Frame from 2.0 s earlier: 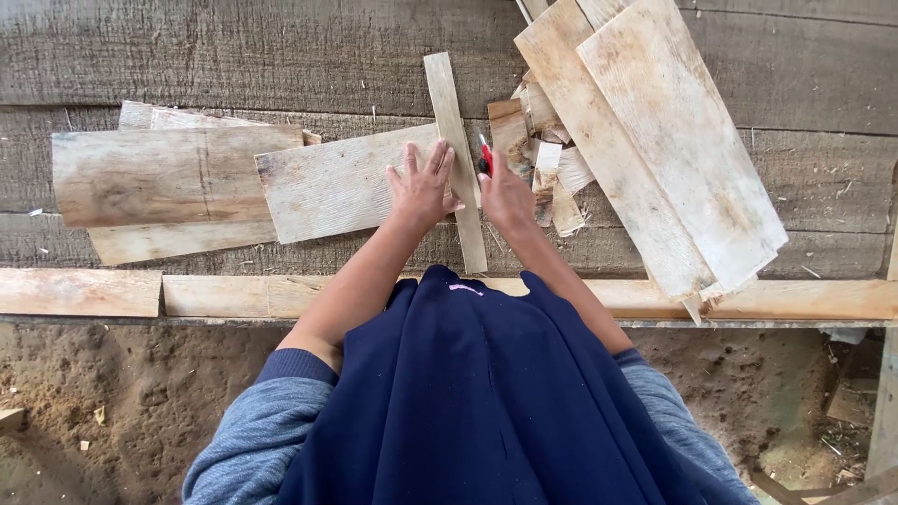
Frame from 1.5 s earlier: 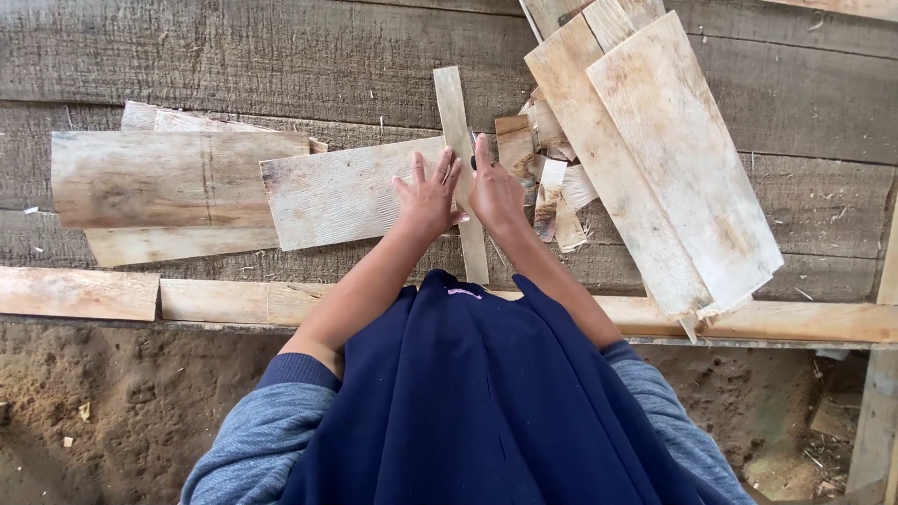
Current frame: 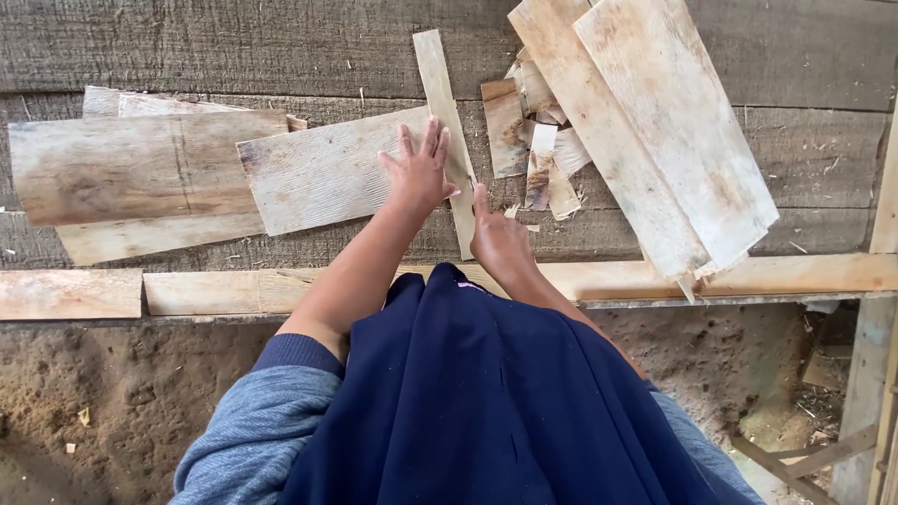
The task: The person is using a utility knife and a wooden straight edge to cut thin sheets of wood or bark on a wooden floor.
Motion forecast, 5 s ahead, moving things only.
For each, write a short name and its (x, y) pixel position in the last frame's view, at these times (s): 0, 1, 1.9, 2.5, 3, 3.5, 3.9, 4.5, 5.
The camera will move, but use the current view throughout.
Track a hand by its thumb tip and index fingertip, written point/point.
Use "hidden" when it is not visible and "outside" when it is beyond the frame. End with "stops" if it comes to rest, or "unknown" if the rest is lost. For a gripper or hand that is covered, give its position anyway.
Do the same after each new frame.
red utility knife: (474, 205) (461, 139) (463, 159) (475, 213) (483, 206) (459, 132) (466, 158) (479, 217) (480, 162)
right hand: (490, 231)/(481, 188) (465, 152)/(466, 110) (462, 177)/(469, 134) (489, 235)/(480, 193) (490, 221)/(489, 182) (463, 144)/(462, 102) (468, 172)/(468, 133) (493, 238)/(484, 198) (486, 176)/(488, 133)

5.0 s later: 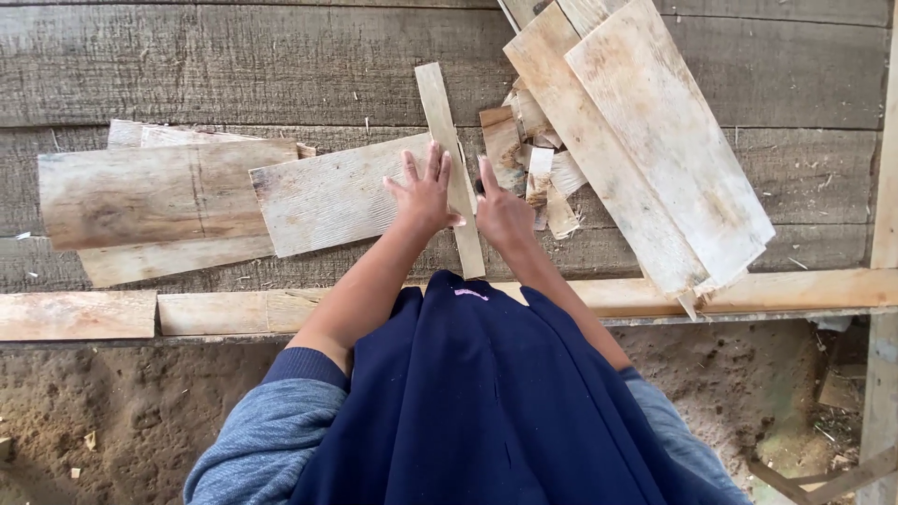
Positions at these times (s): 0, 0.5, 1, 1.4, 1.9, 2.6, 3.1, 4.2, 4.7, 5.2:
red utility knife: (480, 185) (464, 162) (472, 209) (477, 236) (500, 224) (495, 230) (473, 205) (472, 234) (469, 195) (465, 191)
left hand: (460, 222)/(446, 157) (458, 224)/(450, 160) (457, 220)/(448, 158) (460, 219)/(445, 154) (461, 218)/(447, 154) (462, 221)/(448, 153) (458, 220)/(446, 155) (452, 204)/(444, 151) (451, 214)/(441, 151) (452, 215)/(443, 152)
right hand: (485, 199)/(487, 159) (469, 173)/(468, 136) (484, 221)/(480, 182) (491, 257)/(480, 219) (508, 230)/(506, 192) (503, 247)/(490, 216) (478, 215)/(479, 179) (488, 248)/(479, 212) (474, 208)/(475, 170) (470, 207)/(469, 166)

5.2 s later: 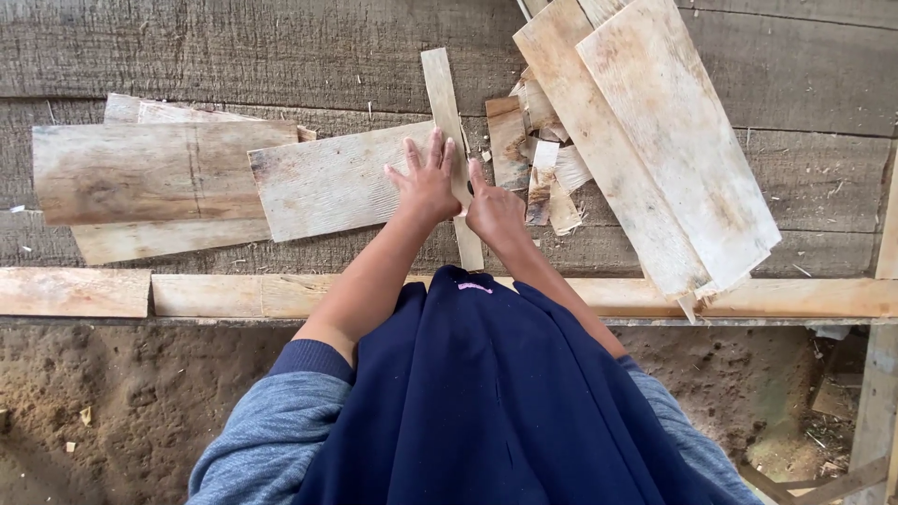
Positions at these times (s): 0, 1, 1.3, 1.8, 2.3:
red utility knife: (470, 185) (548, 228) (548, 228) hidden hidden
wooden straight edge: (453, 159) (470, 141) (498, 134) (537, 133) (535, 131)
pale ridged wood sheet: (354, 181) (368, 184) (377, 203) (402, 215) (389, 219)
left hand: (456, 210)/(449, 145) (428, 160)/(409, 122) (423, 143)/(412, 147) (463, 158)/(448, 167) (442, 158)/(441, 174)
right hand: (475, 202)/(475, 161) (497, 217)/(508, 187) (500, 220)/(518, 182) (521, 156)/(516, 183) (520, 165)/(521, 149)

